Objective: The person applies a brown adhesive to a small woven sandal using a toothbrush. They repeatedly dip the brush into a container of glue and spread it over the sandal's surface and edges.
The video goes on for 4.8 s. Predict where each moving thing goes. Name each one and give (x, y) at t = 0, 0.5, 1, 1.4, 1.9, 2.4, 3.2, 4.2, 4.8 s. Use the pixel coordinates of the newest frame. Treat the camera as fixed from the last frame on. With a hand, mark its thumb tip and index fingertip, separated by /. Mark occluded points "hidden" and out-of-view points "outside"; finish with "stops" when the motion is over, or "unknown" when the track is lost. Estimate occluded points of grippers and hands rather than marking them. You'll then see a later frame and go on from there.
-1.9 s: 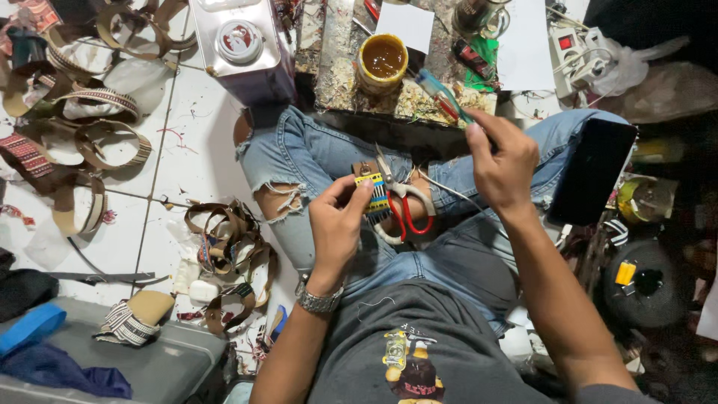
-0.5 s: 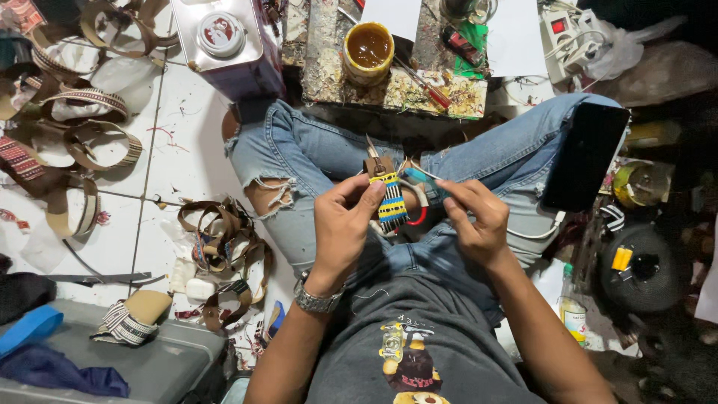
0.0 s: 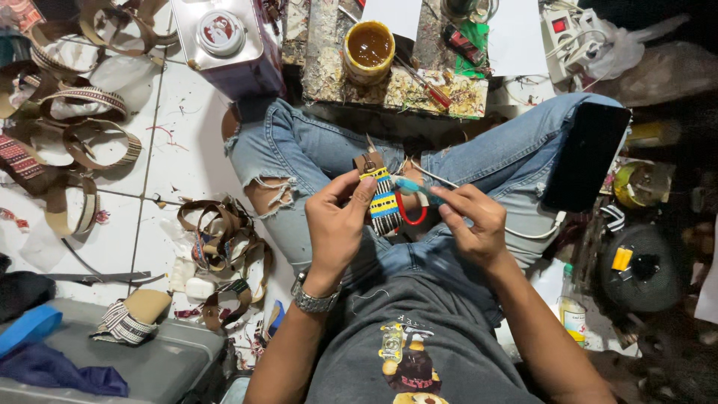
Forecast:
teal toothbrush: (432, 194) (433, 200) (436, 205) (428, 205) (435, 207) (439, 206) (415, 73) (416, 78) (449, 160)
yellow and blue striped woven sandal strap: (381, 199) (377, 196) (376, 194) (376, 195) (374, 194) (373, 193) (351, 174) (353, 168) (367, 174)
left hand: (372, 176)/(371, 173) (366, 177)/(366, 170) (362, 176)/(357, 170) (365, 174)/(366, 165) (361, 173)/(360, 165) (360, 172)/(360, 164) (345, 175)/(342, 163) (354, 175)/(347, 161) (364, 174)/(358, 159)
right hand: (441, 204)/(432, 188) (444, 207)/(437, 191) (447, 212)/(437, 197) (434, 215)/(424, 199) (450, 212)/(440, 199) (455, 211)/(442, 200) (432, 92)/(426, 71) (442, 97)/(426, 82) (466, 178)/(449, 172)

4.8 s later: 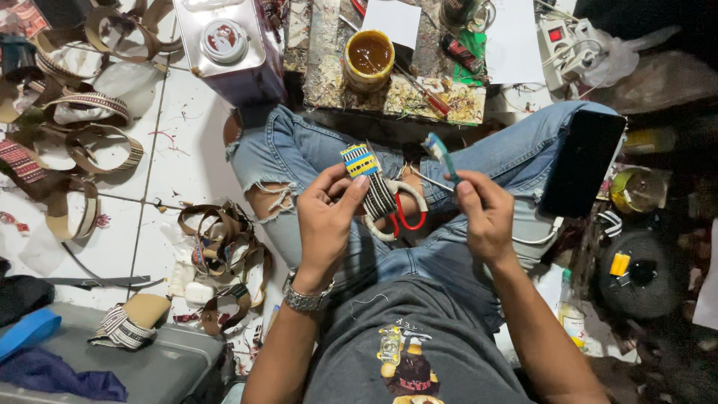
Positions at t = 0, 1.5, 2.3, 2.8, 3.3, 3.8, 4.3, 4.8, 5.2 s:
teal toothbrush: (449, 166) (441, 206) (445, 209) (464, 214) (417, 200) (418, 187) (465, 113) (395, 65) (397, 66)
yellow and blue striped woven sandal strap: (368, 180) (377, 191) (377, 192) (373, 188) (380, 188) (375, 188) (351, 180) (357, 193) (356, 188)
left hand: (365, 179)/(359, 165) (374, 188)/(367, 167) (373, 187)/(365, 167) (367, 181)/(359, 164) (383, 191)/(375, 177) (380, 189)/(377, 180) (349, 183)/(346, 173) (353, 188)/(354, 172) (352, 187)/(356, 173)
right hand: (466, 183)/(449, 177) (460, 209)/(452, 200) (462, 213)/(453, 203) (472, 219)/(459, 209) (401, 222)/(398, 199) (408, 204)/(403, 188) (471, 145)/(472, 118) (413, 73)/(403, 65) (418, 77)/(406, 66)

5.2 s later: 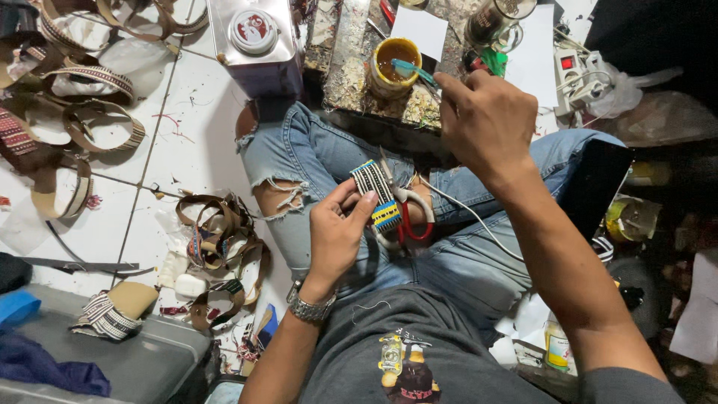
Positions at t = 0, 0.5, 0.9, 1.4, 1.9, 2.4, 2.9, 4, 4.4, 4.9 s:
teal toothbrush: (429, 77) (435, 76) (448, 94) (452, 190) (455, 199) (458, 207) (453, 201) (458, 224) (457, 217) (460, 228)
yellow and blue striped woven sandal strap: (377, 195) (383, 196) (380, 187) (388, 199) (398, 202) stops
left hand: (374, 194)/(378, 179) (378, 192)/(382, 188) (376, 183)/(374, 167) (387, 184)/(384, 168) (400, 190)/(397, 172) (392, 190)/(389, 174) (397, 194)/(393, 178) (390, 190)/(387, 174) stops
right hand: (449, 91)/(437, 78) (459, 89)/(443, 78) (467, 115)/(459, 102) (461, 204)/(456, 187) (459, 209)/(456, 192) (471, 217)/(463, 206) (467, 211)/(461, 198) (478, 228)/(468, 218) (472, 227)/(464, 214) (482, 233)/(472, 227)

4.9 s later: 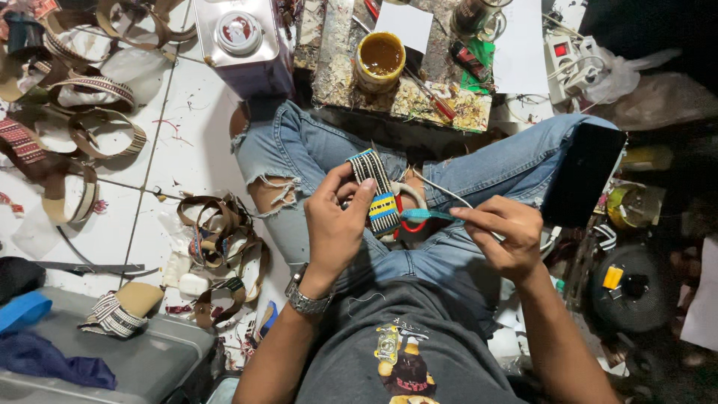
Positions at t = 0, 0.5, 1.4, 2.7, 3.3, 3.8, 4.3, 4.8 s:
teal toothbrush: (443, 215) (447, 210) (463, 220) (442, 192) (436, 210) (440, 197) (436, 211) (437, 203)
left hand: (369, 180)/(365, 165) (366, 179)/(361, 164) (362, 175)/(358, 164) (383, 182)/(385, 180) (375, 183)/(378, 180) (378, 182)/(381, 182) stops
right hand: (465, 220)/(454, 214) (459, 220)/(452, 208) (463, 226)/(452, 211) (452, 200)/(444, 185) (451, 215)/(444, 205) (453, 204)/(446, 191) (452, 215)/(445, 205) (454, 211)/(449, 201)

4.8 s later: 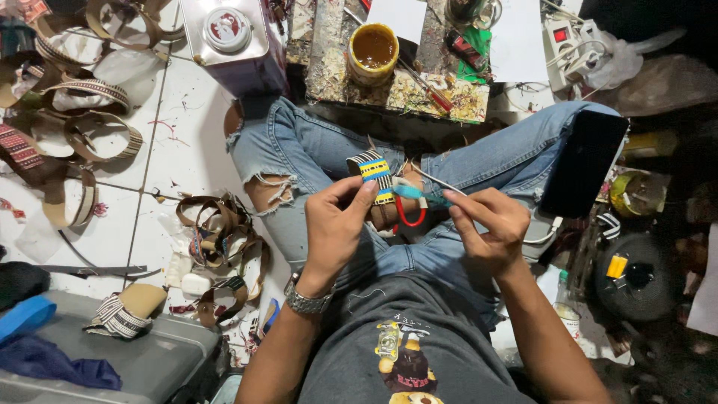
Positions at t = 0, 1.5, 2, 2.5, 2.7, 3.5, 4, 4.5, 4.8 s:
teal toothbrush: (434, 198) (461, 169) (431, 205) (425, 104) (408, 69) (421, 80) (430, 159) (424, 180) (425, 176)
yellow and blue striped woven sandal strap: (376, 183) (400, 212) (383, 197) (360, 183) (361, 185) (354, 181) (364, 186) (377, 193) (377, 192)
left hand: (376, 178)/(380, 180) (372, 162)/(382, 160) (367, 175)/(371, 177) (361, 182)/(354, 173) (359, 177)/(357, 166) (357, 168)/(348, 161) (360, 171)/(354, 163) (374, 175)/(368, 169) (381, 176)/(376, 167)
right hand: (452, 205)/(447, 195) (422, 216)/(452, 208) (394, 224)/(421, 230) (445, 123)/(436, 113) (429, 83)/(423, 67) (444, 98)/(435, 85) (443, 170)/(434, 157) (427, 191)/(424, 177) (437, 186)/(433, 172)

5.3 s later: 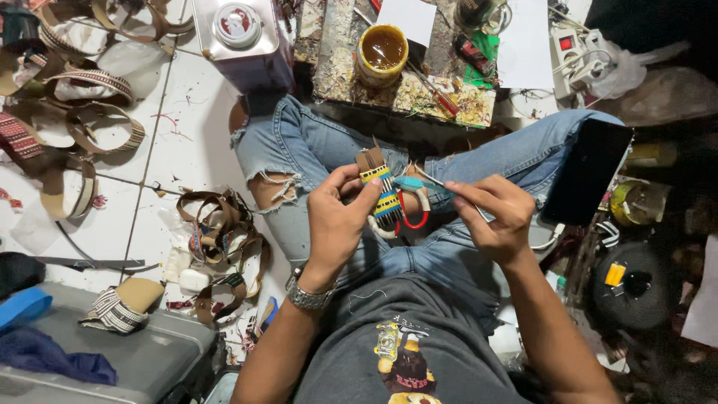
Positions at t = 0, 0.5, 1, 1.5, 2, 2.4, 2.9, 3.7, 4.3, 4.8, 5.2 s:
teal toothbrush: (438, 190) (437, 180) (436, 196) (441, 189) (437, 200) (444, 190) (465, 203) (427, 98) (410, 64) (431, 86) (427, 167)
yellow and blue striped woven sandal strap: (380, 189) (382, 192) (381, 191) (380, 193) (379, 192) (380, 192) (376, 192) (363, 180) (358, 178) (362, 174) (369, 179)
left hand: (379, 181)/(374, 170) (381, 179)/(374, 170) (377, 176)/(370, 164) (378, 178)/(371, 167) (372, 176)/(365, 165) (379, 176)/(370, 165) (371, 176)/(364, 165) (364, 175)/(357, 164) (351, 175)/(351, 167) (357, 167)/(354, 162) (366, 168)/(360, 164)
right hand: (455, 195)/(448, 188) (453, 190)/(447, 180) (458, 201)/(451, 196) (454, 198)/(449, 188) (457, 205)/(449, 196) (460, 197)/(452, 186) (477, 204)/(463, 199) (443, 120)/(434, 101) (434, 80)/(414, 60) (452, 112)/(437, 92) (438, 178)/(428, 163)

